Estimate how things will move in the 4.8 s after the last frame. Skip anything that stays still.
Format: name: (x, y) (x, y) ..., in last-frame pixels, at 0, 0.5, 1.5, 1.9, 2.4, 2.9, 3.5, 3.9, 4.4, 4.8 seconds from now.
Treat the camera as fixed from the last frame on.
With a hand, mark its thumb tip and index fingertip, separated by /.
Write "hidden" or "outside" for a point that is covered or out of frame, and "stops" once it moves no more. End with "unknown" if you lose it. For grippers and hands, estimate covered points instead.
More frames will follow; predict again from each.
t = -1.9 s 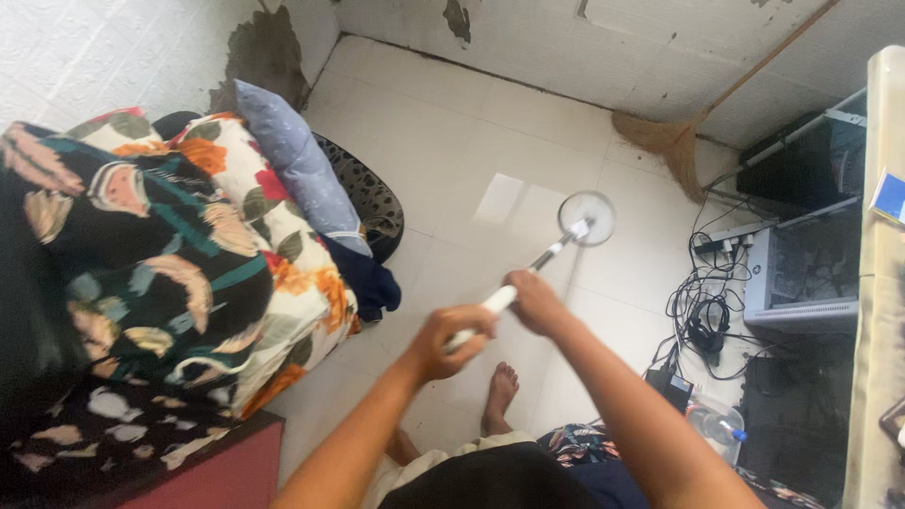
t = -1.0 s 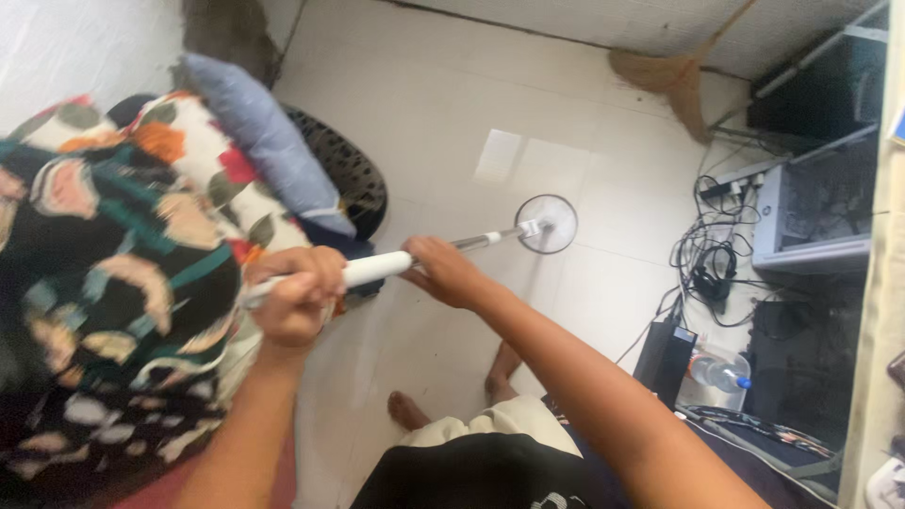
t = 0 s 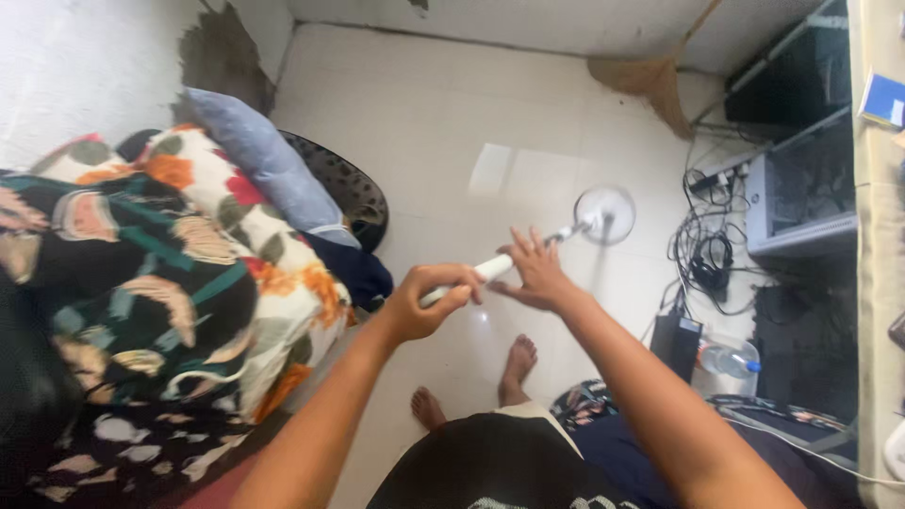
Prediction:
spin mop with white handle and round head: (537, 247) (445, 291) (446, 135) (524, 111) (522, 110) (373, 83) (330, 71) (327, 74) (394, 99) (353, 96)
left hand: (467, 292)/(472, 297) (374, 376)/(387, 351) (488, 184)/(473, 191) (601, 150)/(588, 146) (606, 150)/(591, 141) (412, 111)/(411, 115) (385, 90)/(377, 96) (392, 98)/(386, 98) (473, 122)/(466, 120) (395, 144)/(400, 143)
right hand: (492, 288)/(501, 253) (429, 322)/(420, 293) (450, 190)/(428, 146) (616, 151)/(620, 129) (614, 138)/(614, 129) (419, 109)/(415, 91) (385, 89)/(380, 75) (385, 105)/(384, 83) (474, 131)/(474, 106) (398, 157)/(396, 129)

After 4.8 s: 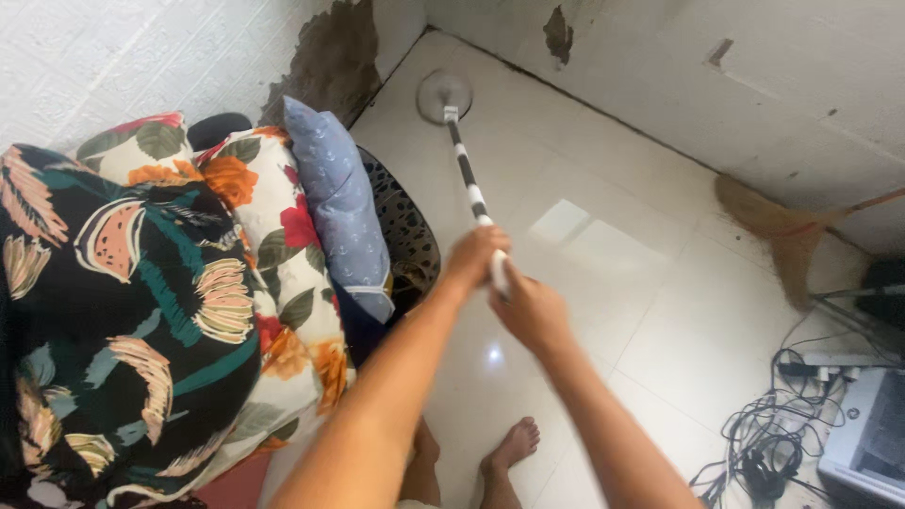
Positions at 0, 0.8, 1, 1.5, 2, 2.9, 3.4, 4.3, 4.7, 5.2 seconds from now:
spin mop with white handle and round head: (474, 195) (615, 264) (529, 237) (623, 302) (616, 391) (342, 413) (546, 270) (703, 312) (716, 370) (726, 377)
left hand: (495, 255)/(500, 257) (722, 322)/(713, 314) (577, 291)/(575, 278) (712, 379)/(701, 354) outside/(700, 499) outside (467, 320)/(479, 333) (646, 346)/(643, 364) (679, 390)/(667, 417) (684, 428)/(671, 441)
right hand: (494, 295)/(506, 260) (761, 360)/(756, 327) (604, 314)/(606, 281) (775, 413)/(767, 380) outside (333, 415)/(332, 390) (514, 286)/(514, 273) (642, 332)/(648, 305) (624, 362)/(638, 347) (664, 377)/(666, 356)

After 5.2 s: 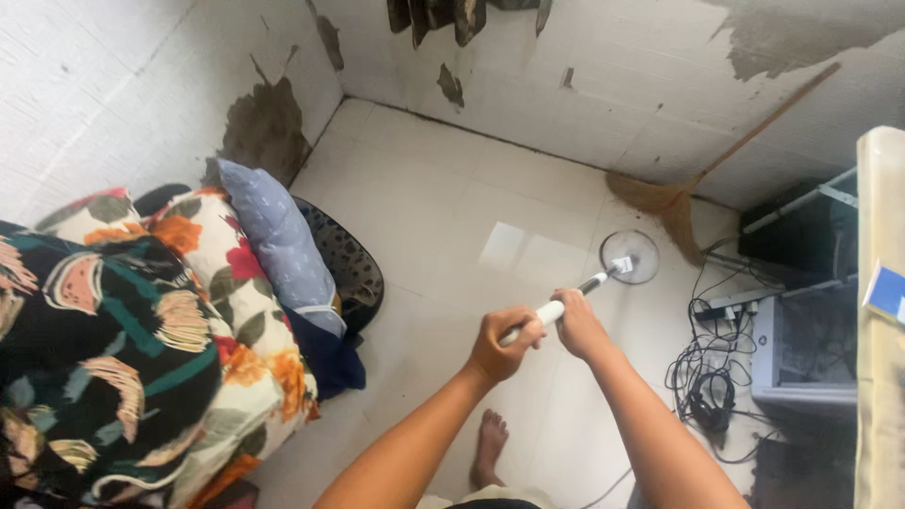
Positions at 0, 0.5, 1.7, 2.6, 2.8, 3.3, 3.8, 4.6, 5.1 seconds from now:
spin mop with white handle and round head: (583, 290) (405, 391) (523, 438) (631, 340) (687, 319) (650, 346) (619, 402) (442, 460) (386, 468)
left hand: (536, 325)/(534, 341) (271, 385)/(275, 378) (441, 491)/(438, 507) (583, 368)/(573, 390) (650, 358)/(653, 372) (603, 350)/(593, 379) (595, 418)/(589, 442) (353, 496)/outside (296, 507)/outside
right hand: (560, 315)/(555, 297) (366, 392)/(370, 379) (484, 430)/(495, 411) (563, 349)/(571, 329) (626, 339)/(632, 320) (574, 345)/(584, 331) (552, 387)/(561, 369) (417, 442)/(436, 409) (373, 470)/(387, 436)

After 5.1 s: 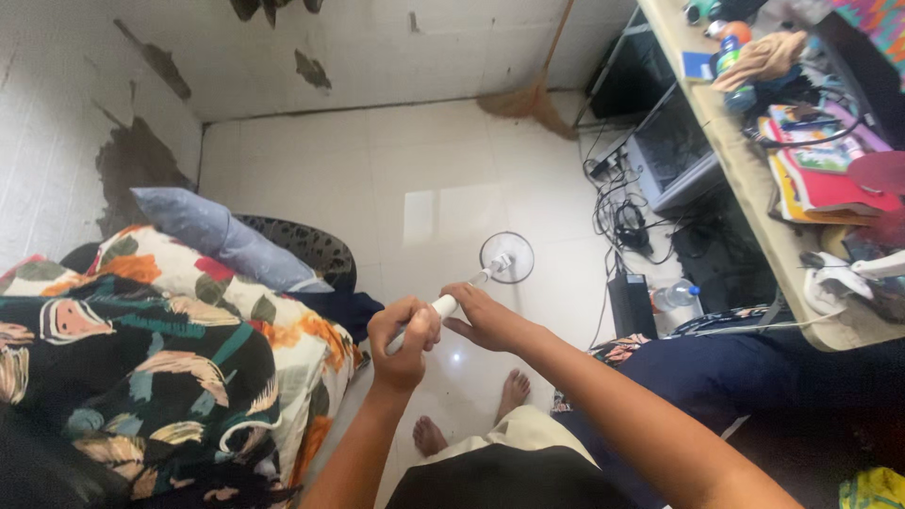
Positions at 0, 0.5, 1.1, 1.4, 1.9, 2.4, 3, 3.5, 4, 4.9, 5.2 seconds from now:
spin mop with white handle and round head: (464, 290) (552, 232) (548, 185) (556, 170) (542, 173) (593, 170) (501, 320) (554, 330) (620, 285) (659, 237) (661, 231)
left hand: (423, 313)/(425, 338) (557, 267)/(558, 274) (527, 199)/(538, 221) (568, 191)/(567, 208) (522, 200)/(526, 222) (581, 200)/(577, 215) (410, 357)/(416, 374) (524, 401)/(527, 400) (634, 321)/(631, 330) (674, 257)/(666, 269) (682, 247)/(672, 258)
right hand: (447, 325)/(444, 296) (532, 274)/(525, 252) (510, 239)/(503, 220) (523, 226)/(515, 208) (506, 227)/(502, 212) (558, 211)/(553, 198) (454, 339)/(457, 323) (527, 352)/(524, 332) (588, 308)/(583, 285) (611, 271)/(612, 253) (615, 265)/(616, 246)

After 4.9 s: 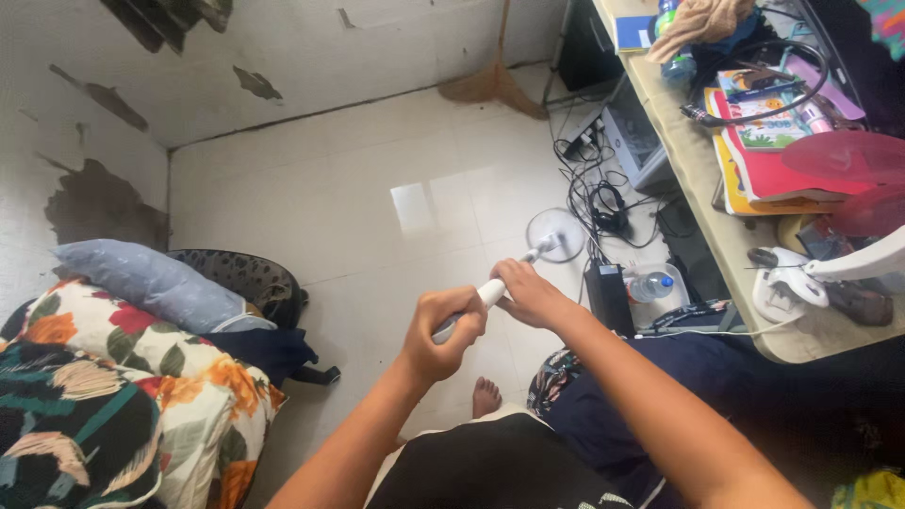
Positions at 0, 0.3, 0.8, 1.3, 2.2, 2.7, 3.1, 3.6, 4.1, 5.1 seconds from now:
spin mop with white handle and round head: (512, 273) (521, 264) (409, 273) (411, 254) (348, 312) (337, 318) (287, 362) (382, 295) (303, 444) (369, 492)
left hand: (473, 317)/(470, 329) (491, 302)/(486, 312) (336, 317)/(340, 336) (361, 330)/(369, 346) (259, 387)/(278, 399) (252, 422)/(271, 432) (147, 461)/(165, 479) (326, 388)/(341, 385) outside outside
right hand: (495, 301)/(496, 280) (505, 290)/(507, 269) (401, 302)/(395, 277) (413, 293)/(407, 276) (360, 338)/(351, 321) (357, 343)/(346, 327) (311, 376)/(304, 359) (400, 312)/(389, 301) (317, 432)/(313, 415) (392, 470)/(390, 450)

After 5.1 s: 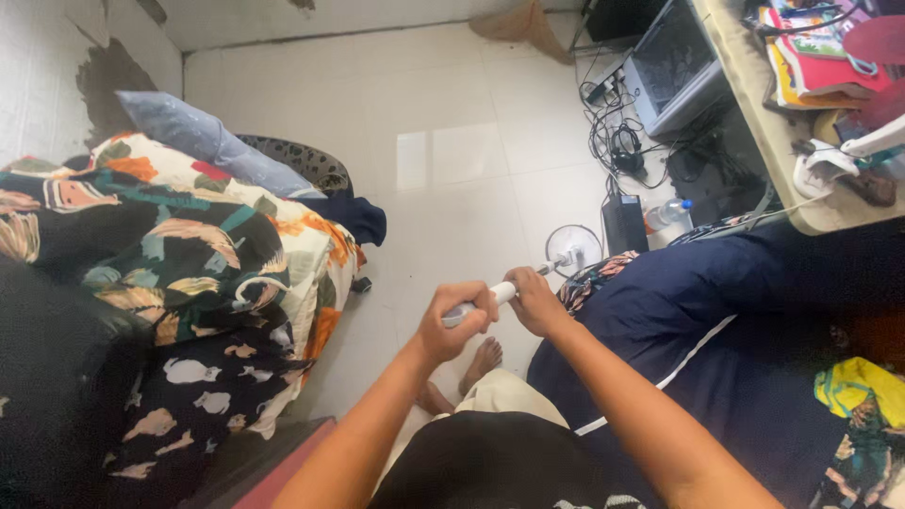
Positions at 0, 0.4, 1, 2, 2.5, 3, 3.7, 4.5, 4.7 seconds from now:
spin mop with white handle and round head: (523, 281) (499, 258) (551, 167) (504, 123) (508, 126) (437, 249) (433, 329) (404, 235) (433, 171)
left hand: (480, 317)/(481, 321) (449, 273)/(449, 284) (558, 221)/(560, 209) (532, 175)/(533, 176) (539, 114)/(534, 131) (418, 328)/(436, 334) (448, 442)/(452, 439) (374, 307)/(389, 317) (424, 229)/(431, 224)
right hand: (509, 298)/(509, 278) (481, 273)/(483, 253) (537, 206)/(527, 188) (501, 169)/(484, 155) (493, 177)/(483, 162) (437, 277)/(423, 261) (449, 334)/(430, 328) (414, 266)/(402, 255) (444, 207)/(429, 195)

